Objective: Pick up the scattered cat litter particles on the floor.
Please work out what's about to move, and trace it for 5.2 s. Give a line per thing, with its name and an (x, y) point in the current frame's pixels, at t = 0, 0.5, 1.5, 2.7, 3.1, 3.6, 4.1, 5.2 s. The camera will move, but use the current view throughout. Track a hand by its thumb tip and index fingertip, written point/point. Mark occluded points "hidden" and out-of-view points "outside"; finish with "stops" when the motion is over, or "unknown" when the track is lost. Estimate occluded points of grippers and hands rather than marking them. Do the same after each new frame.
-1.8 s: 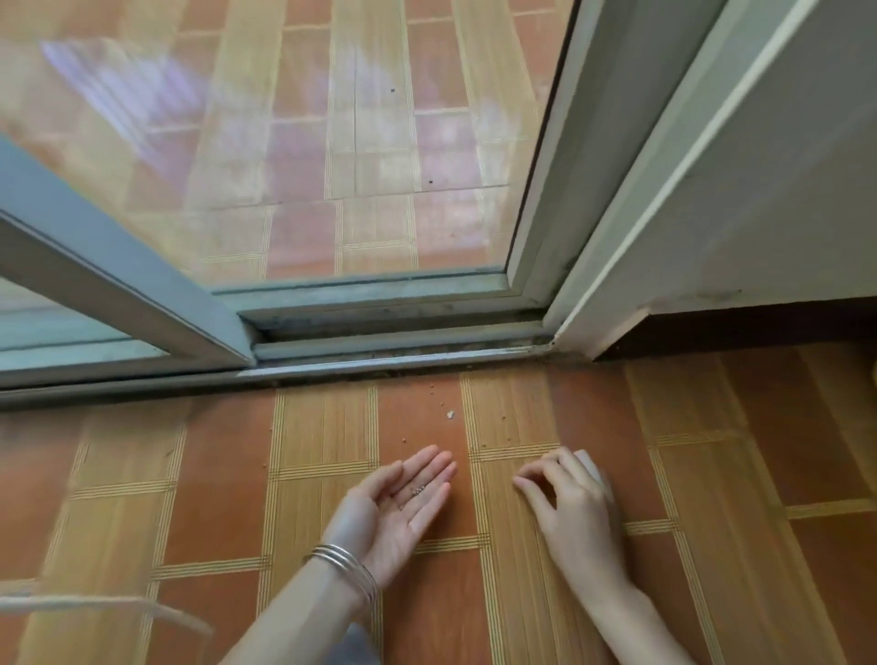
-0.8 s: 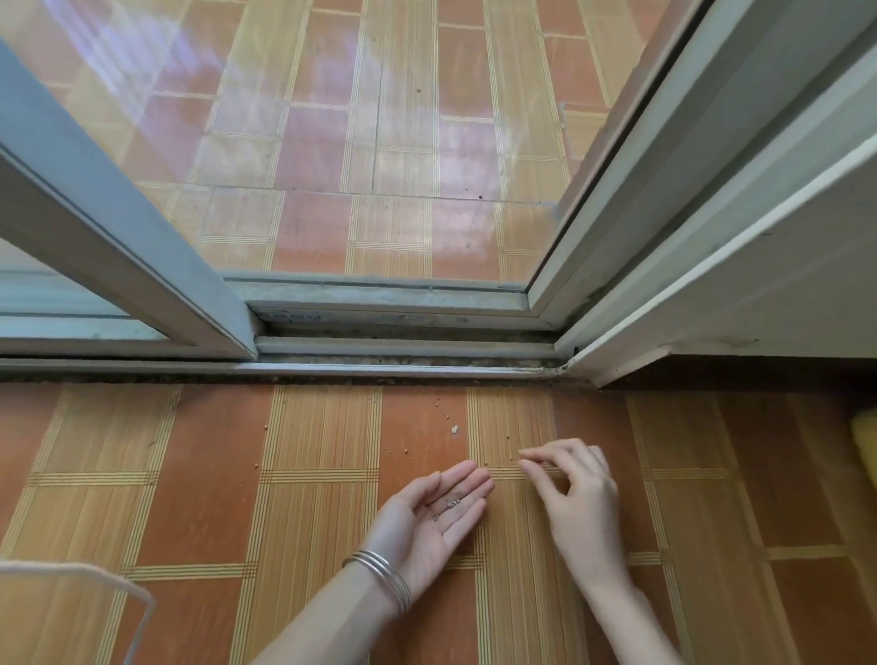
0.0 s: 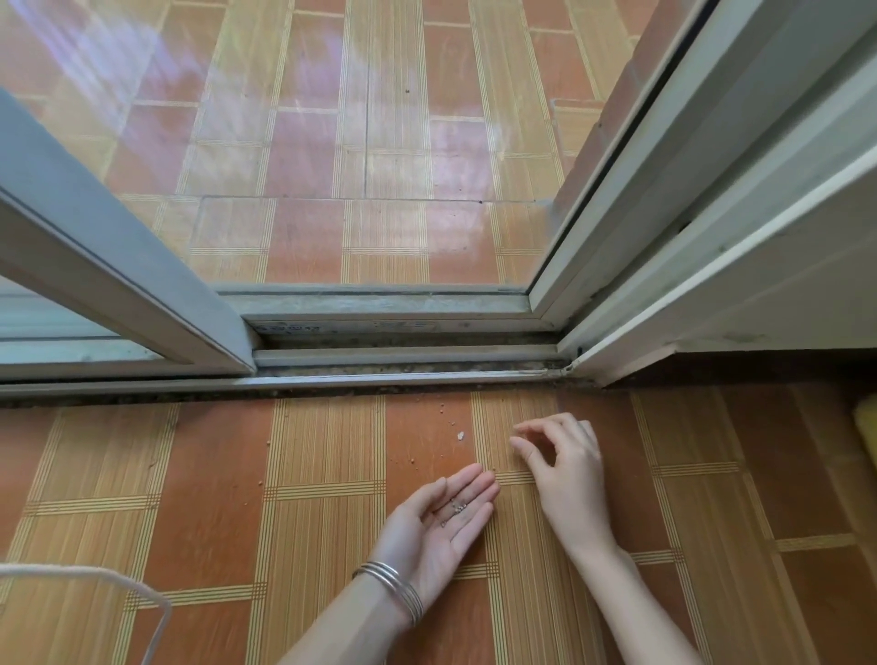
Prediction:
grey cat litter particles: (458, 507) (452, 504) (373, 524) (373, 467) (367, 469) (384, 457) (366, 460) (370, 454)
left hand: (455, 485)/(489, 480) (448, 484)/(483, 474) (371, 498)/(408, 489) (371, 444)/(403, 433) (365, 443)/(398, 432) (379, 434)/(410, 424) (362, 436)/(393, 423) (366, 429)/(396, 418)
right hand: (514, 440)/(514, 433) (476, 477)/(472, 481) (419, 460)/(422, 452) (439, 423)/(439, 426) (434, 413)/(443, 410) (416, 413)/(412, 416) (436, 405)/(439, 402) (405, 415)/(402, 414)

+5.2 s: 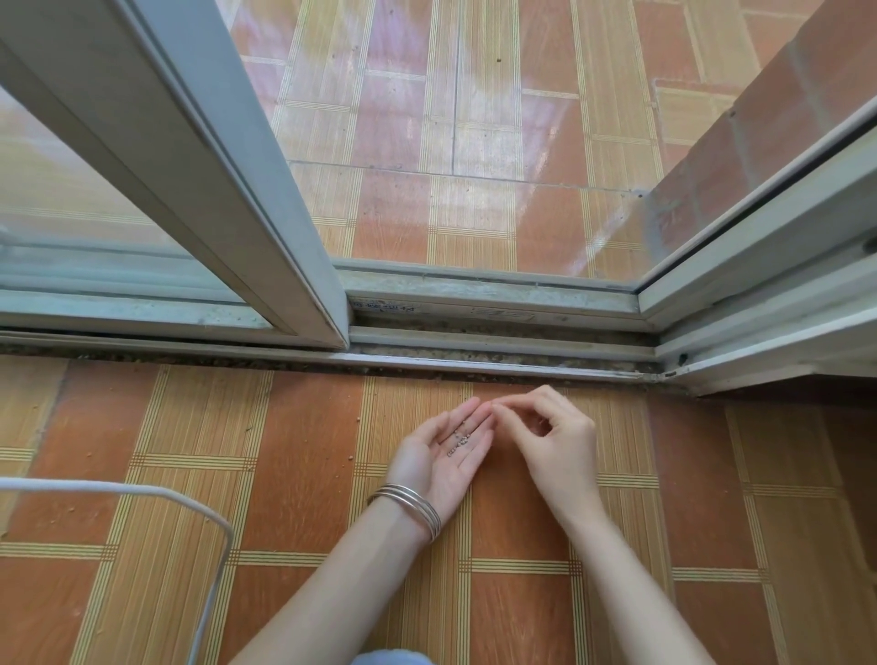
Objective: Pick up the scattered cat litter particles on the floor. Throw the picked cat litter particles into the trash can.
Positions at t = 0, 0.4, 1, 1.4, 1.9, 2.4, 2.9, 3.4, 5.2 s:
grey cat litter particles: (460, 441) (452, 440) (443, 449) (418, 455) (254, 487) (294, 496) (296, 488) (515, 483) hidden
left hand: (456, 416)/(489, 408) (449, 416)/(483, 408) (440, 425)/(473, 417) (411, 432)/(444, 419) (235, 480)/(285, 433) (283, 471)/(320, 450) (296, 453)/(330, 439) (512, 455)/(551, 450) unknown
right hand: (498, 407)/(496, 406) (509, 384)/(513, 380) (511, 387)/(510, 392) (425, 446)/(424, 444) (341, 469)/(350, 457) (322, 450)/(321, 447) (359, 425)/(368, 420) (685, 519)/(677, 470) unknown

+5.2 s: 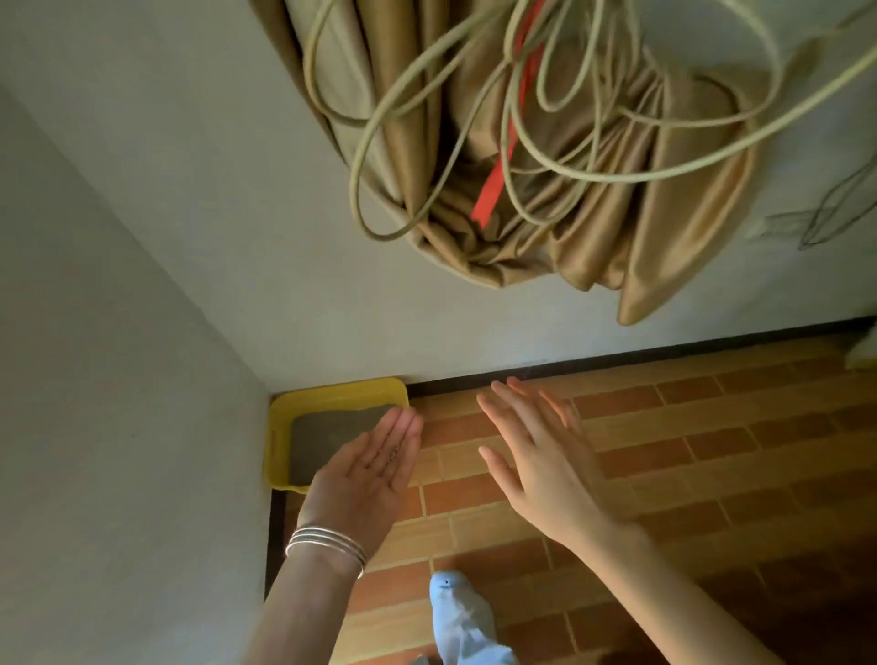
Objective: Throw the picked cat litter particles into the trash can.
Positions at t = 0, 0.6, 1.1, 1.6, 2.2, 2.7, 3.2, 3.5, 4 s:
grey cat litter particles: (392, 455) (716, 388) outside outside outside outside outside outside outside
left hand: (394, 484)/(428, 431) (735, 434)/(800, 399) outside outside outside outside outside outside outside
right hand: (483, 443)/(485, 401) outside outside outside outside outside outside outside outside

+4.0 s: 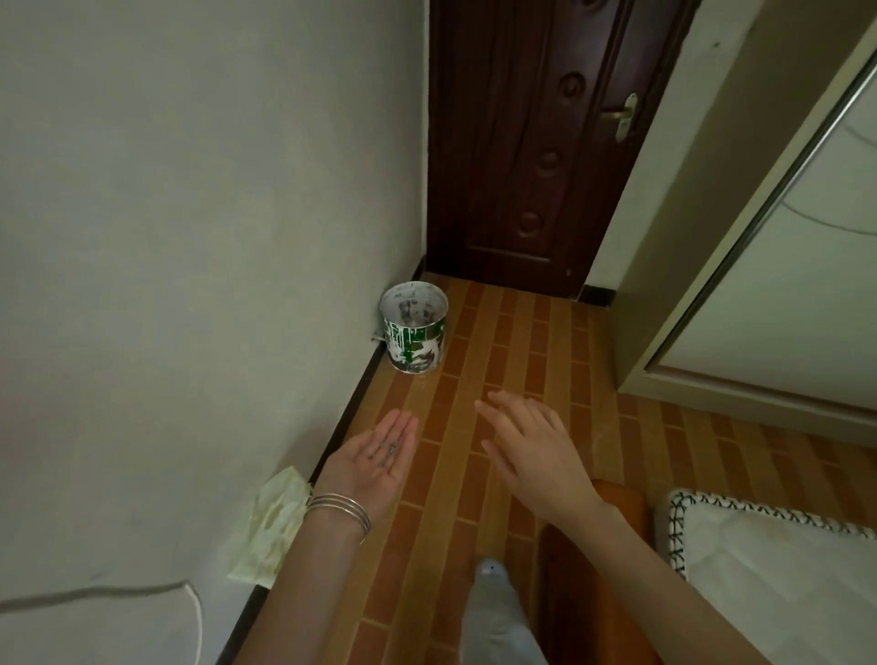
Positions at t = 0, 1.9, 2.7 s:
grey cat litter particles: (391, 450) (424, 197) hidden
left hand: (383, 434)/(408, 420) (431, 197)/(438, 202) (410, 219)/(416, 212)
right hand: (487, 438)/(482, 405) (465, 177)/(457, 176) (443, 189)/(435, 185)

